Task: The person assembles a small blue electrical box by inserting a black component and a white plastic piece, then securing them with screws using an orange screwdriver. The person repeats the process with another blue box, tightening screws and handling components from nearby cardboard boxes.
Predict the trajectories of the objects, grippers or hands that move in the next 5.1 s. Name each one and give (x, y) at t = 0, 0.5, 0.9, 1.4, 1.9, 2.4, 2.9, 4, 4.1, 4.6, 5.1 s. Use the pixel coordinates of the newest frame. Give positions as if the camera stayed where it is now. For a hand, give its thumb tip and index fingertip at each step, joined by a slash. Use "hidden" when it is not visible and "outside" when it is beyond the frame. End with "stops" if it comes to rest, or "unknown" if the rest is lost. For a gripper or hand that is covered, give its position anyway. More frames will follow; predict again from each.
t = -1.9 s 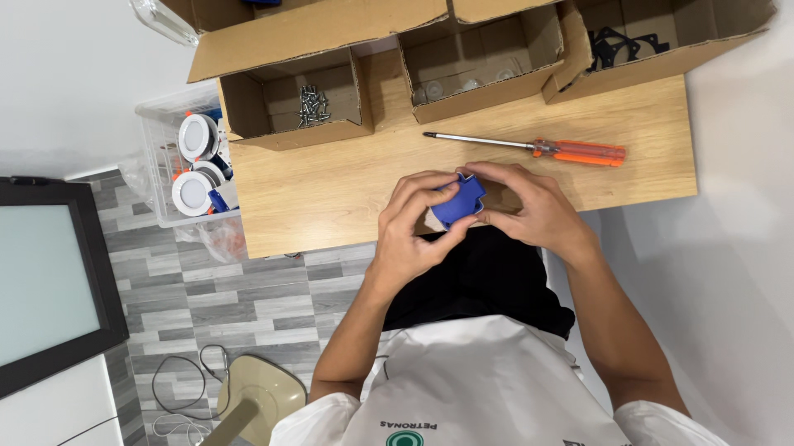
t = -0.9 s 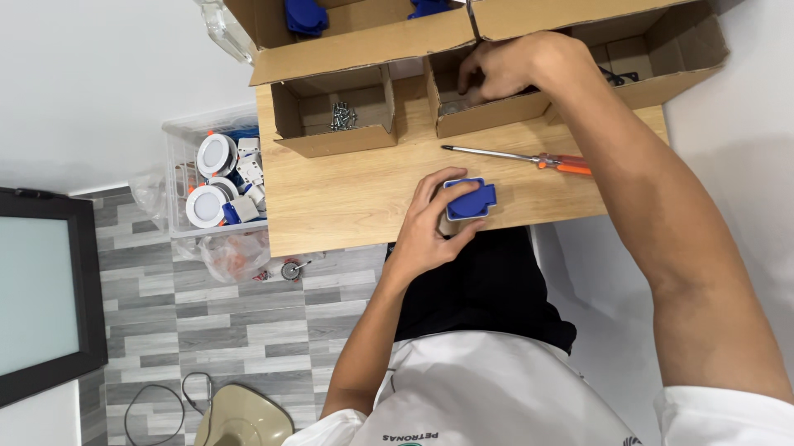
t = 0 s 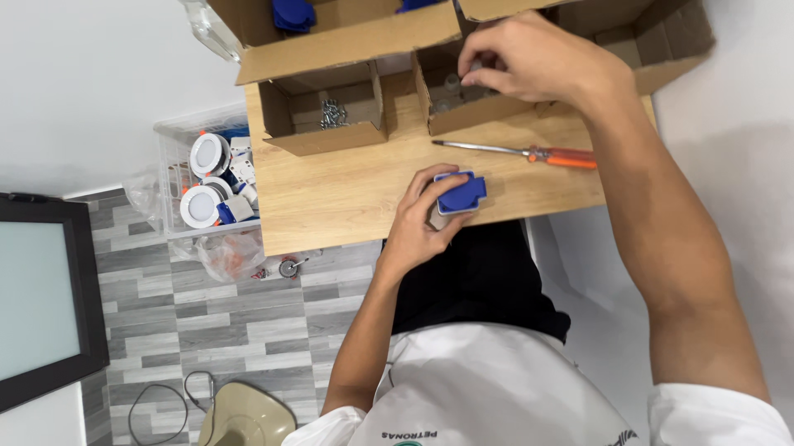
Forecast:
blue and white electrical box: (457, 196) (455, 195) (451, 193) (452, 195) (453, 202) (456, 226) (455, 200) (448, 181) stops
orange-handled screwdriver: (530, 154) (530, 154) (530, 154) (530, 154) (530, 154) (530, 154) (530, 154) (572, 153) (533, 128) (390, 90) (393, 89)
small white plastic piece: (476, 64) (504, 172) (484, 191) (482, 197) (481, 197) hidden hidden hidden hidden hidden hidden
left hand: (472, 211)/(467, 178) (469, 213)/(462, 177) (469, 215)/(456, 176) (470, 218)/(456, 180) (465, 218)/(457, 196) (462, 237)/(466, 231) (464, 214)/(462, 198) (454, 196)/(451, 167) (445, 197)/(450, 167) stops
right hand: (467, 79)/(465, 78) (500, 188)/(500, 168) (487, 200)/(484, 182) (482, 201)/(484, 190) (480, 201)/(484, 193) (483, 201)/(483, 221) (489, 197)/(483, 193) (630, 160)/(649, 131) (611, 139)/(628, 103) (423, 98)/(431, 90) (426, 95)/(430, 91)

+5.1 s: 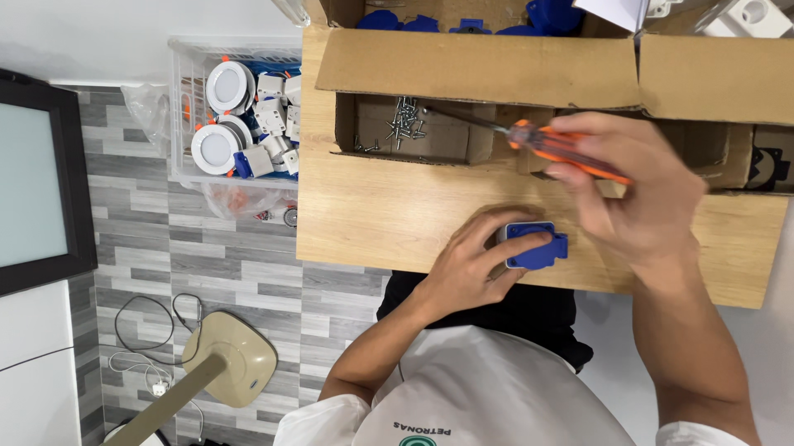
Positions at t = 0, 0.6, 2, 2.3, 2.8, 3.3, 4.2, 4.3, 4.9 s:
orange-handled screwdriver: (516, 134) (656, 237) (693, 288) (733, 255) (675, 257) (637, 256) (628, 245) (621, 240) (624, 251)
small metal screw: (424, 110) (473, 190) (514, 269) (566, 247) (593, 279) (591, 284) (582, 271) (575, 262) (583, 272)
left hand: (525, 254)/(545, 236) (461, 250)/(453, 225) (513, 270)/(512, 276) (563, 283)/(544, 218) (559, 280)/(544, 220) (562, 281)/(550, 227) stops
right hand: (558, 157)/(562, 149) (767, 282)/outside outside/(785, 279) outside (751, 267)/outside (666, 263)/(759, 185) (618, 252)/(739, 179) (595, 256)/(689, 197) (609, 271)/(707, 202)

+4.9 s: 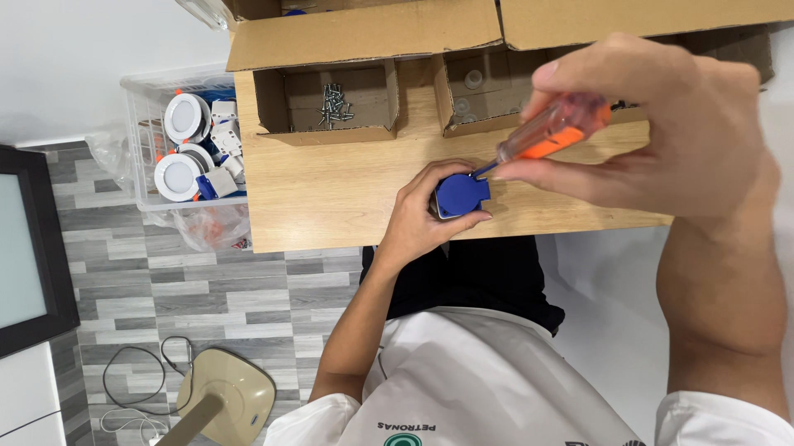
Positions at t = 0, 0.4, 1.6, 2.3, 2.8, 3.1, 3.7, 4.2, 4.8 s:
orange-handled screwdriver: (507, 152) (514, 152) (507, 157) (510, 157) (507, 165) (514, 168) (509, 160) (510, 156) (505, 162)
right hand: (496, 172)/(545, 82) (515, 181)/(523, 92) (486, 174)/(524, 96) (485, 182)/(527, 94) (531, 162)/(520, 120) (544, 186)/(509, 125) (486, 181)/(508, 112) (500, 174)/(517, 106) (514, 174)/(510, 126)

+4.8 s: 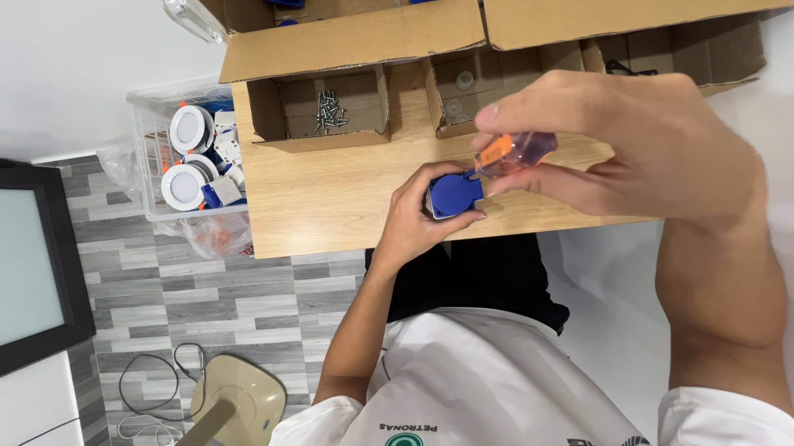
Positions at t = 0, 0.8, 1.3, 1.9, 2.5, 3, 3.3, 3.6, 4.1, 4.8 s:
orange-handled screwdriver: (485, 161) (489, 164) (490, 166) (501, 139) (378, 90) (408, 92) (429, 111) (479, 151) (543, 248) (570, 283)
small metal screw: hidden hidden hidden hidden hidden (312, 90) (322, 102) (342, 143) (390, 235) (422, 276)
left hand: (484, 219)/(461, 170) (484, 219)/(460, 172) (489, 215)/(454, 175) (483, 211)/(455, 174) (482, 210)/(460, 171) (484, 215)/(459, 175) (486, 224)/(457, 172) (431, 208)/(410, 173) (396, 232)/(391, 208) (429, 262)/(424, 260)
right hand: (495, 173)/(488, 126) (514, 144)/(496, 133) (498, 182)/(509, 142) (573, 143)/(552, 98) (410, 109)/(444, 92) (457, 98)/(505, 71) (484, 122)/(535, 100) (549, 162)/(610, 154) (625, 262)/(680, 255) (653, 308)/(704, 288)

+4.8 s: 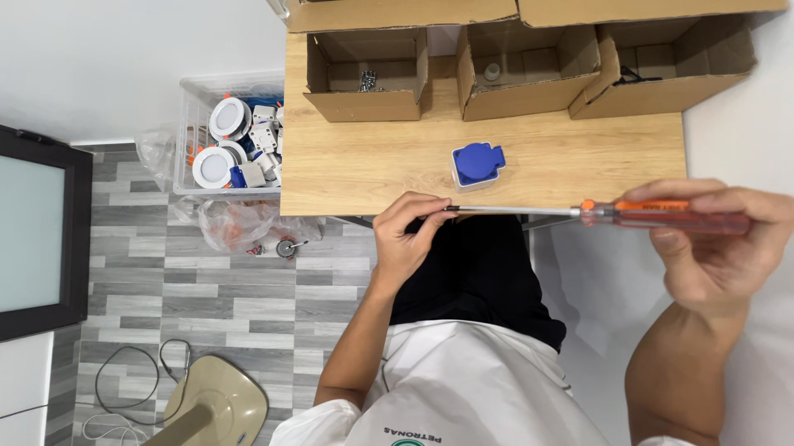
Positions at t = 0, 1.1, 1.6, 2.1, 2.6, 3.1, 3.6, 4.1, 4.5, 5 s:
orange-handled screwdriver: (586, 212) (558, 123) (537, 122) (532, 123) (541, 123) (534, 131) (540, 131) (539, 134) (536, 131) (532, 131)
small metal screw: (447, 208) (504, 158) (499, 164) (503, 164) stops
left hand: (451, 207)/(448, 201) (490, 183)/(476, 137) stops
right hand: (663, 226)/(710, 203) (588, 104)/(613, 39) (527, 121)/(580, 35) (536, 119)/(546, 47) (522, 124)/(574, 48) (553, 132)/(549, 58) (503, 108)/(556, 67) (553, 135)/(552, 70) (492, 145)/(544, 84) (533, 143)/(548, 66)

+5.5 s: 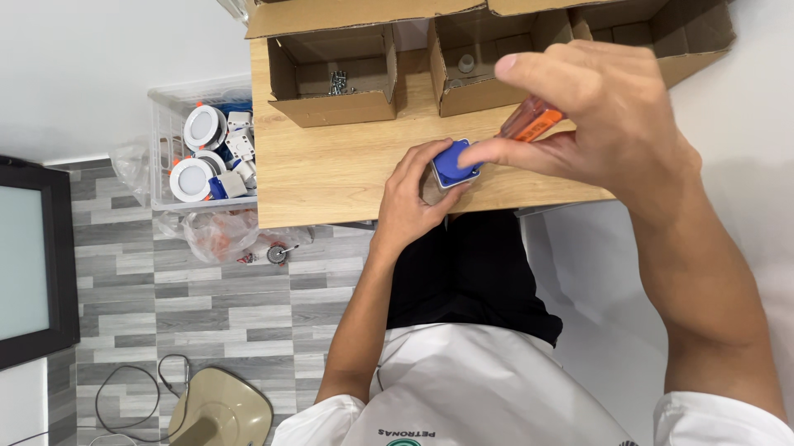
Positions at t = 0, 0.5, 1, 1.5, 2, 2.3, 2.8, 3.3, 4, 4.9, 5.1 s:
orange-handled screwdriver: (507, 134) (503, 140) (501, 131) (498, 132) (499, 132) (500, 119) (495, 126) (469, 98) (436, 76) (404, 55) (422, 52)
small metal screw: hidden hidden hidden hidden hidden hidden (462, 141) (434, 140) (456, 144) (463, 141) (462, 140)
small metal screw: (474, 171) (475, 171) (476, 172) (477, 169) (477, 164) (475, 158) (469, 145) (443, 118) hidden hidden hidden
left hand: (467, 185)/(450, 143) (466, 184)/(451, 142) (469, 184)/(452, 143) (469, 184)/(451, 143) (468, 184)/(450, 143) (471, 184)/(448, 143) (473, 184)/(447, 144) (462, 169)/(424, 146) (467, 184)/(445, 149) (466, 180)/(451, 145) (473, 183)/(450, 143)
right hand: (459, 161)/(507, 75) (505, 150)/(514, 72) (472, 134)/(492, 71) (489, 147)/(518, 54) (510, 133)/(509, 61) (485, 135)/(520, 42) (506, 147)/(525, 64) (469, 93)/(515, 22) unknown

